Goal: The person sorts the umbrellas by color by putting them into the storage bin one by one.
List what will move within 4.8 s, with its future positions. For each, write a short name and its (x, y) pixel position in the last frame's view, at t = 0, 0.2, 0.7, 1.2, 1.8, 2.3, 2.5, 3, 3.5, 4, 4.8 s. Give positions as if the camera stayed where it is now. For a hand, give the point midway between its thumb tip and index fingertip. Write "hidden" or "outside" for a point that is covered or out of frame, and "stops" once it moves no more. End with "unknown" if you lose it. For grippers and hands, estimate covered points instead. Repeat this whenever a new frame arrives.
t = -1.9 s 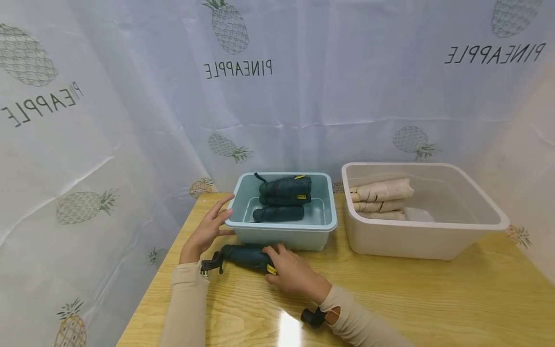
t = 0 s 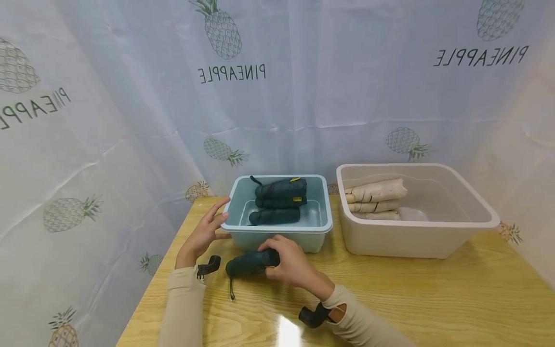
dark teal folded umbrella: (254, 262) (255, 261) (259, 261) (270, 246) (284, 217) (283, 198) (278, 196) (272, 200) (268, 205) (273, 208) (272, 209)
right hand: (261, 265) (262, 264) (267, 261) (284, 245) (309, 217) (305, 195) (297, 188) (281, 191) (273, 197) (275, 201) (279, 203)

